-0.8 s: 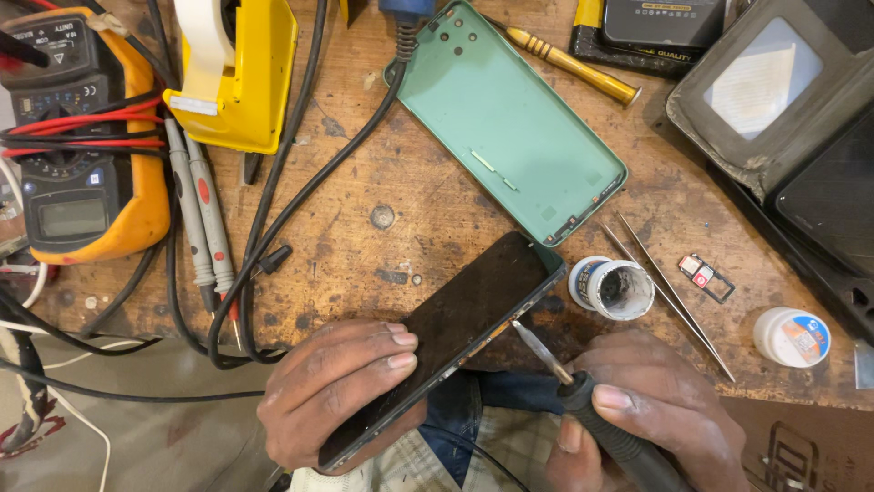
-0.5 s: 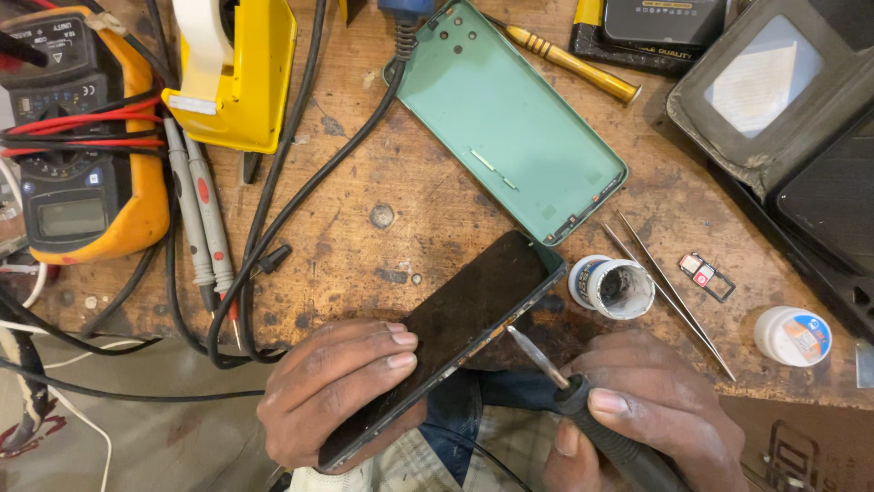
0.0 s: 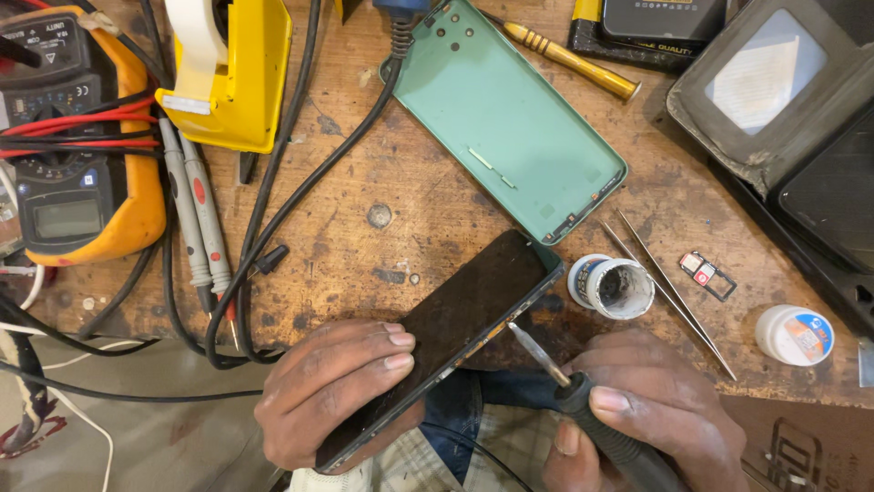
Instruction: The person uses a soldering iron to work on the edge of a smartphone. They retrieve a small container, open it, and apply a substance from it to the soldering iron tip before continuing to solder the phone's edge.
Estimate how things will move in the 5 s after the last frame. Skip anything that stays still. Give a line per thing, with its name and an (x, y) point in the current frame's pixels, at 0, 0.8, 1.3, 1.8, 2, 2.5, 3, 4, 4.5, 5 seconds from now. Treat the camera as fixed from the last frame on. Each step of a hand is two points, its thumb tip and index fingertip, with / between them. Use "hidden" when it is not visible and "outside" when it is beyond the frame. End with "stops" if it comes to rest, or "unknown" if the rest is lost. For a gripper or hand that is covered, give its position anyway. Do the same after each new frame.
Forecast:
black smartphone: (438, 348) (441, 346) (441, 346) (441, 344) (441, 344) (441, 346) (424, 316) stops
soldering iron with dark handle: (601, 426) (612, 424) (607, 422) (600, 422) (604, 419) (602, 434) (589, 465) (544, 441) (554, 435) (554, 439)
left hand: (428, 372)/(395, 351) (433, 379)/(398, 350) (432, 379)/(396, 349) (425, 365)/(394, 346) (428, 374)/(395, 349) (432, 374)/(395, 351) (407, 350)/(375, 329) (420, 358)/(381, 330) (420, 356)/(382, 329) (424, 362)/(384, 332)
right hand: (561, 404)/(617, 387) (575, 400)/(630, 384) (569, 400)/(629, 385) (564, 404)/(615, 382) (571, 399)/(621, 380) (571, 414)/(626, 396) (548, 436)/(601, 418) (508, 405)/(545, 378) (518, 399)/(562, 378) (516, 405)/(560, 382)

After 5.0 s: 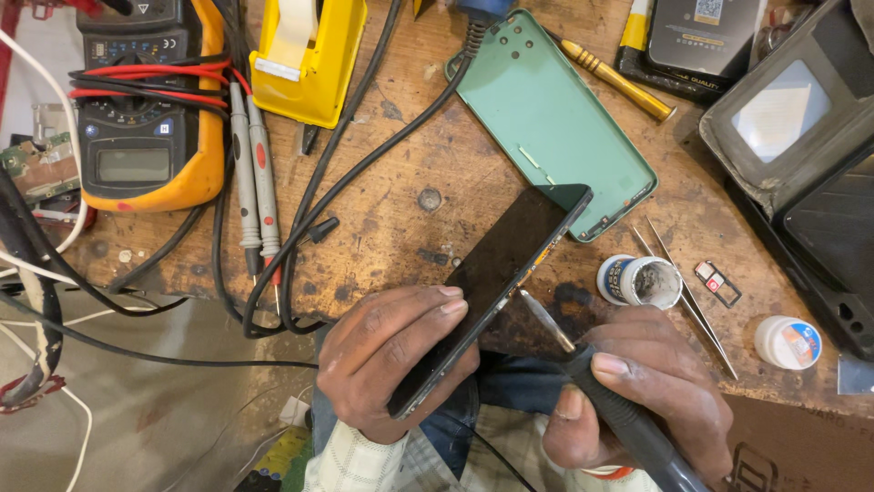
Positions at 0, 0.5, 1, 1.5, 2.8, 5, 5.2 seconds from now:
black smartphone: (490, 295) (488, 299) (490, 300) (487, 303) (332, 370) outside outside
soldering iron with dark handle: (616, 405) (611, 413) (617, 425) (634, 457) (527, 443) hidden hidden
left hand: (479, 340)/(454, 304) (474, 337)/(449, 305) (474, 336)/(452, 305) (470, 338)/(450, 315) (327, 402)/(295, 381) outside outside
right hand: (575, 377)/(626, 354) (570, 383)/(619, 357) (572, 385)/(616, 363) (593, 425)/(665, 411) (507, 412)/(539, 399) unknown

